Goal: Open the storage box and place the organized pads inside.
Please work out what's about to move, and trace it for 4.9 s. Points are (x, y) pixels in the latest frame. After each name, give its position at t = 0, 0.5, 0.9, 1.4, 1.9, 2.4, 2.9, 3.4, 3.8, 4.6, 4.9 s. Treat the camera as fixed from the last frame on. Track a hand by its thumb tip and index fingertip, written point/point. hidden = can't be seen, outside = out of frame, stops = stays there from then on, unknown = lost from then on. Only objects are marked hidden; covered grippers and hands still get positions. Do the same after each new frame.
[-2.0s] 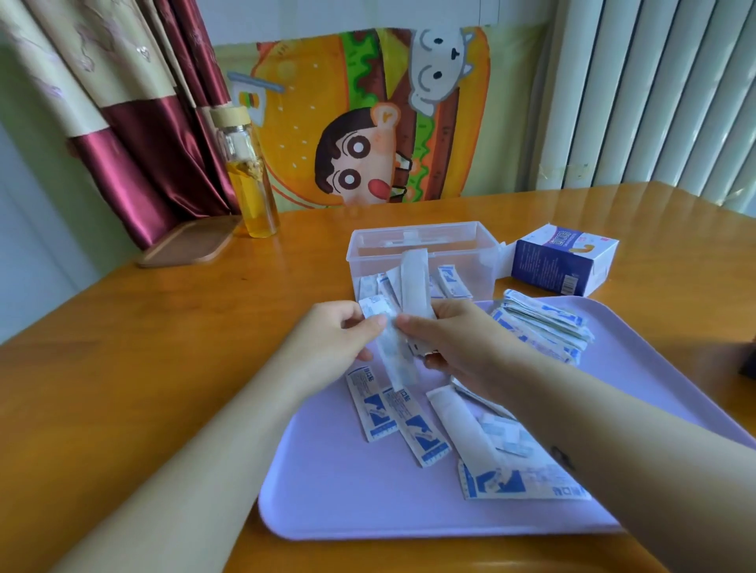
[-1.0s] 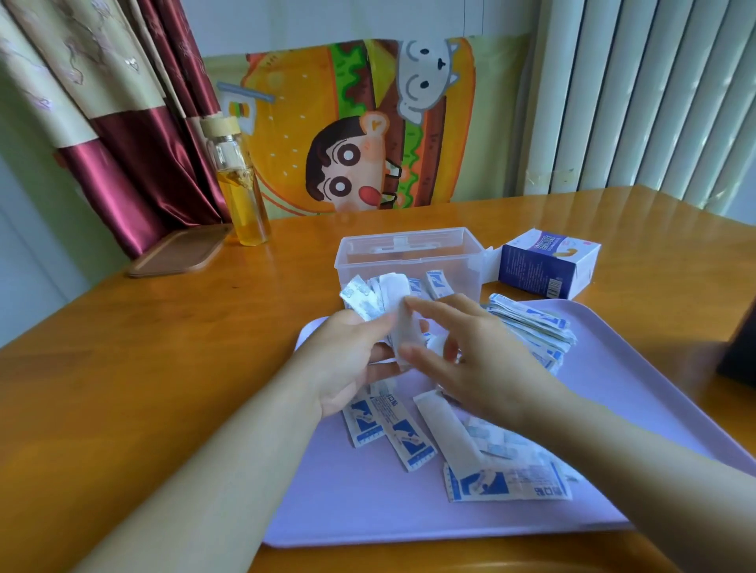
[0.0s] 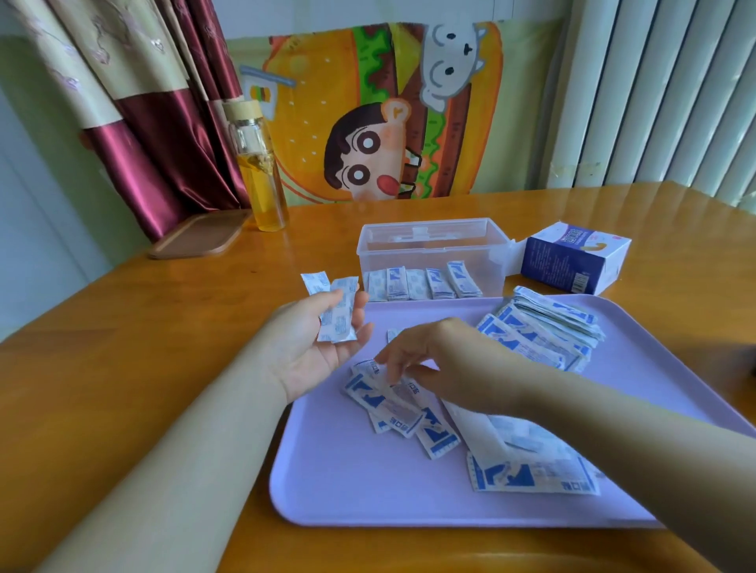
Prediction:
pale patterned bandage strips: (335, 308) (398, 314) (404, 344) (395, 349) stops
blue and white bandage packet: (384, 399) (384, 399) (387, 406) (372, 388) (347, 413) (350, 443) (368, 451) (396, 443) (385, 438) (413, 397) (418, 394)
blue and white bandage packet: (378, 416) (378, 416) (378, 416) (374, 426) (365, 439) (356, 494) (364, 527) (394, 517) (386, 485) (433, 429) (449, 428)
blue and white bandage packet: (432, 424) (432, 424) (432, 424) (432, 424) (432, 424) (419, 441) (393, 413) (420, 437) (410, 443) (414, 398) (420, 396)
white-backed bandage packet: (478, 435) (478, 435) (478, 435) (471, 424) (427, 312) (518, 348) (518, 348) hidden hidden hidden hidden
left hand: (346, 289)/(363, 286) (423, 311)/(432, 329) (395, 381)/(378, 340) (383, 403)/(372, 365) (362, 385)/(355, 391) (365, 412)/(351, 416) (383, 423)/(358, 414) (401, 411)/(377, 411) (386, 433)/(389, 396) (400, 384)/(417, 361) (406, 381)/(428, 364)
right hand: (406, 362)/(386, 380) (395, 288)/(397, 287) (396, 323)/(390, 302) (447, 408)/(435, 382) (430, 294)/(442, 296) (388, 432)/(417, 401) (393, 440)/(371, 394) (375, 415)/(410, 407) (390, 464)/(401, 413) (449, 385)/(434, 357) (490, 506)/(465, 459)

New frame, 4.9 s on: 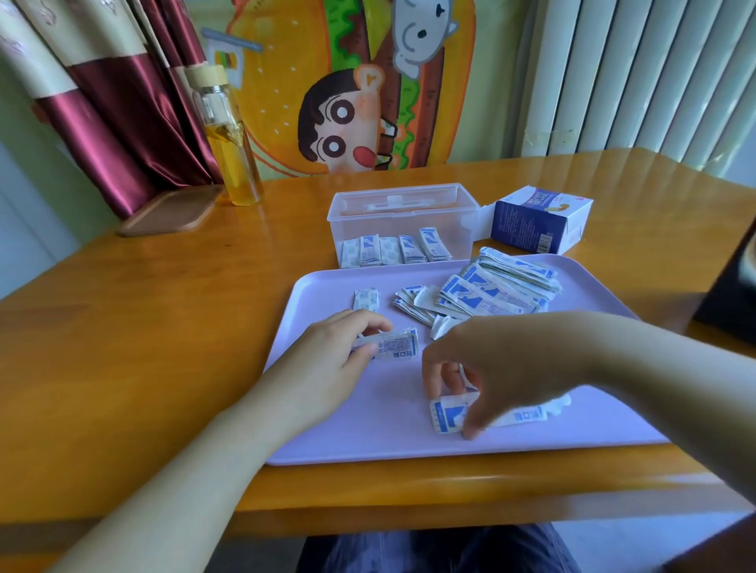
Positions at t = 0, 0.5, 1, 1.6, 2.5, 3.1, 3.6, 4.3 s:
blue and white bandage packet: (384, 346) (374, 347) (349, 362) (370, 357) (380, 262) (438, 155) (453, 223) (423, 211)
blue and white bandage packet: (384, 346) (374, 347) (349, 362) (370, 358) (380, 263) (438, 156) (454, 224) (423, 212)
blue and white bandage packet: (384, 346) (374, 347) (348, 361) (369, 357) (380, 261) (438, 154) (453, 220) (423, 209)
wide blue and white bandage packet: (487, 413) (489, 378) (377, 345) (370, 355) (381, 263) (438, 158) (454, 226) (423, 213)
left hand: (374, 336)/(395, 321) (350, 331)/(378, 313) (337, 294)/(373, 304) (360, 351)/(376, 319) (348, 267)/(361, 277) (436, 156)/(424, 152) (436, 229)/(446, 232) (415, 211)/(425, 207)
right hand: (448, 439)/(426, 400) (443, 368)/(446, 355) (400, 360)/(395, 345) (392, 346)/(380, 339) (393, 260)/(397, 261) (447, 140)/(444, 138) (443, 203)/(448, 204) (414, 187)/(421, 188)

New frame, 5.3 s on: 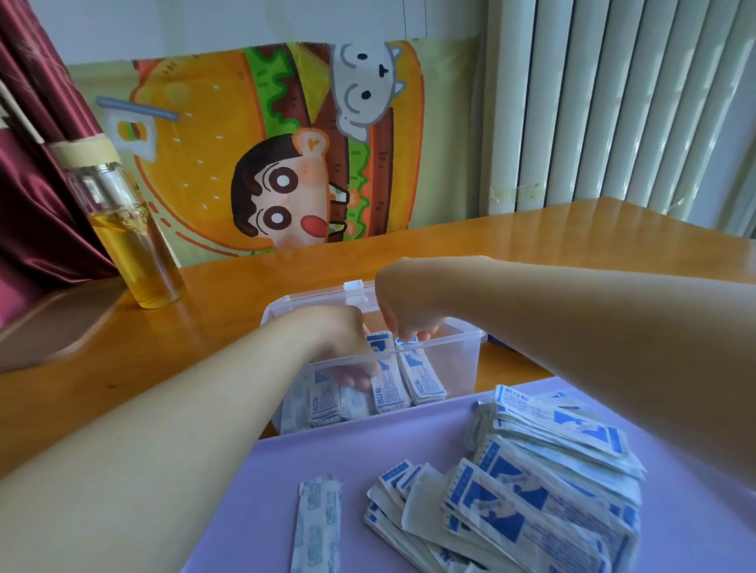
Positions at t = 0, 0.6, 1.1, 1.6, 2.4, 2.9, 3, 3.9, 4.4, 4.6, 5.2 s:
pale patterned bandage strips: (317, 527) (317, 527) (317, 527) (317, 527) (311, 554) (309, 549) (312, 549) outside outside outside outside
left hand: (378, 370)/(375, 362) (359, 348)/(363, 362) (342, 374)/(334, 364) (329, 304)/(350, 318) (358, 546)/(311, 533) (354, 569)/(316, 545) (352, 572)/(316, 568) (334, 525)/(451, 559) (310, 552)/(327, 552) (310, 557)/(319, 565) outside/(358, 533)
right hand: (399, 332)/(399, 325) (395, 354)/(409, 347) (391, 347)/(404, 345) (383, 304)/(385, 305) outside outside outside outside outside outside/(503, 542) outside

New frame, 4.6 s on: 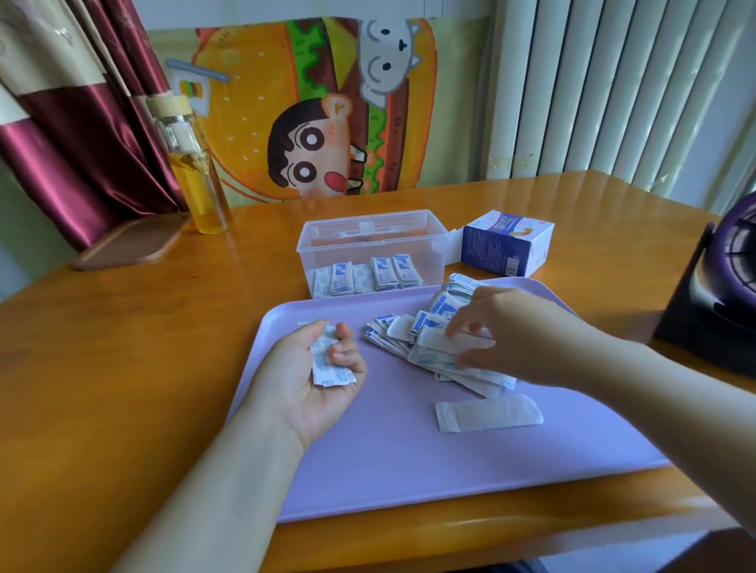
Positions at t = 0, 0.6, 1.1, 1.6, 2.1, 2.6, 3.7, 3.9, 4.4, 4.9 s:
pale patterned bandage strips: (330, 357) (332, 360) (347, 340) (315, 325) (355, 358) (371, 363) (405, 390) (398, 358) (378, 255) (373, 183)
narrow blue and white bandage packet: (449, 341) (443, 332) (382, 348) (371, 380) stops
pale patterned bandage strip: hidden hidden (458, 299) (455, 271) (377, 353) (371, 363) hidden hidden hidden hidden
pale patterned bandage strip: hidden (465, 370) (465, 370) (465, 370) (450, 369) (437, 309) (405, 390) (397, 357) (377, 251) (372, 178)
left hand: (337, 321)/(342, 321) (348, 324)/(362, 314) (384, 351)/(389, 327) (343, 299)/(344, 289) (374, 309)/(388, 299) (367, 292)/(394, 303) (436, 352)/(453, 342) (432, 332)/(436, 337) (402, 269)/(419, 265) (379, 194)/(398, 210)
right hand: (447, 357)/(439, 333) (439, 317)/(439, 321) (445, 306)/(426, 270) (467, 269)/(459, 285) (446, 389)/(448, 360) (407, 314)/(430, 301) (392, 440)/(343, 287) (389, 428)/(339, 295) (385, 233)/(373, 243) (375, 175)/(344, 150)

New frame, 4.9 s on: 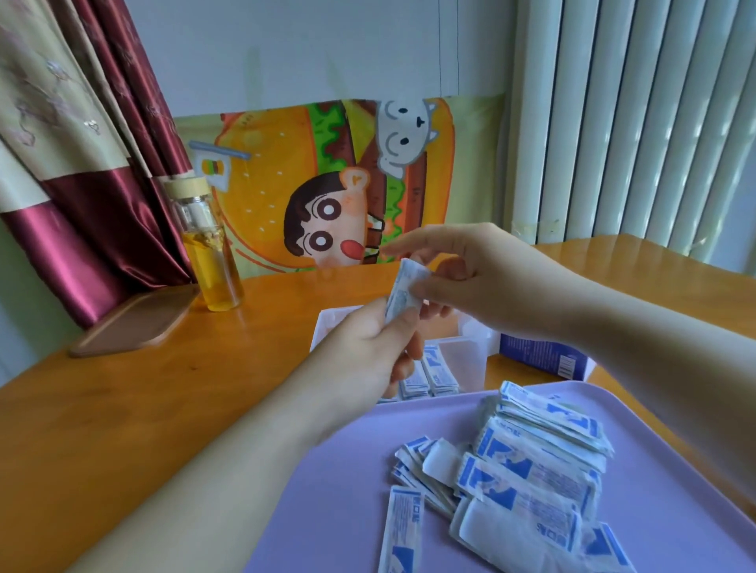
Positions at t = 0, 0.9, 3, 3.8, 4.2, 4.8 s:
pale patterned bandage strips: (405, 292) (395, 307) (333, 382) stops
white-backed bandage packet: outside outside outside outside (471, 524) (352, 465)
narrow blue and white bandage packet: (403, 532) (403, 532) (403, 532) (384, 537) (392, 506) (282, 419)
pale patterned bandage strip: (405, 292) (395, 308) (332, 386) hidden hidden hidden
left hand: (413, 304)/(434, 320) (401, 298)/(392, 291) (327, 311)/(356, 328) (420, 570)/(395, 517) (417, 510)/(408, 531) (307, 396)/(327, 383)
right hand: (408, 283)/(371, 259) (404, 289)/(392, 279) (382, 328)/(376, 333) outside (482, 509)/(450, 527) (435, 395)/(408, 387)

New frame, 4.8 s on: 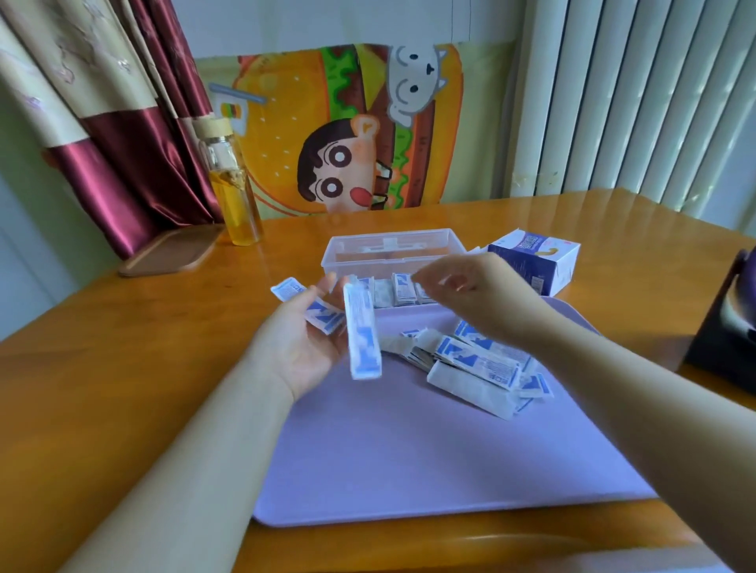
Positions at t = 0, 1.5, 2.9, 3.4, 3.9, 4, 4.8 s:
white-backed bandage packet: (361, 328) (386, 398) (373, 356) (379, 355) (381, 324) (378, 324) (357, 354)
narrow blue and white bandage packet: (308, 305) (304, 324) (349, 341) (356, 338) (365, 319) (361, 320) (356, 355)
small stack of blue bandage packets: (476, 360) hidden (469, 358) (494, 313) (437, 337) (436, 338) (357, 354)
left hand: (329, 281)/(344, 272) (302, 297)/(328, 299) (383, 322)/(387, 323) (396, 326)/(400, 313) (424, 324)/(426, 316) (423, 323)/(422, 317) (357, 321)/(361, 321)
right hand: (424, 280)/(404, 275) (381, 407)/(370, 380) (468, 381)/(471, 356) (483, 322)/(481, 348) (428, 332)/(439, 351) (426, 335)/(435, 357) (440, 387)/(444, 359)

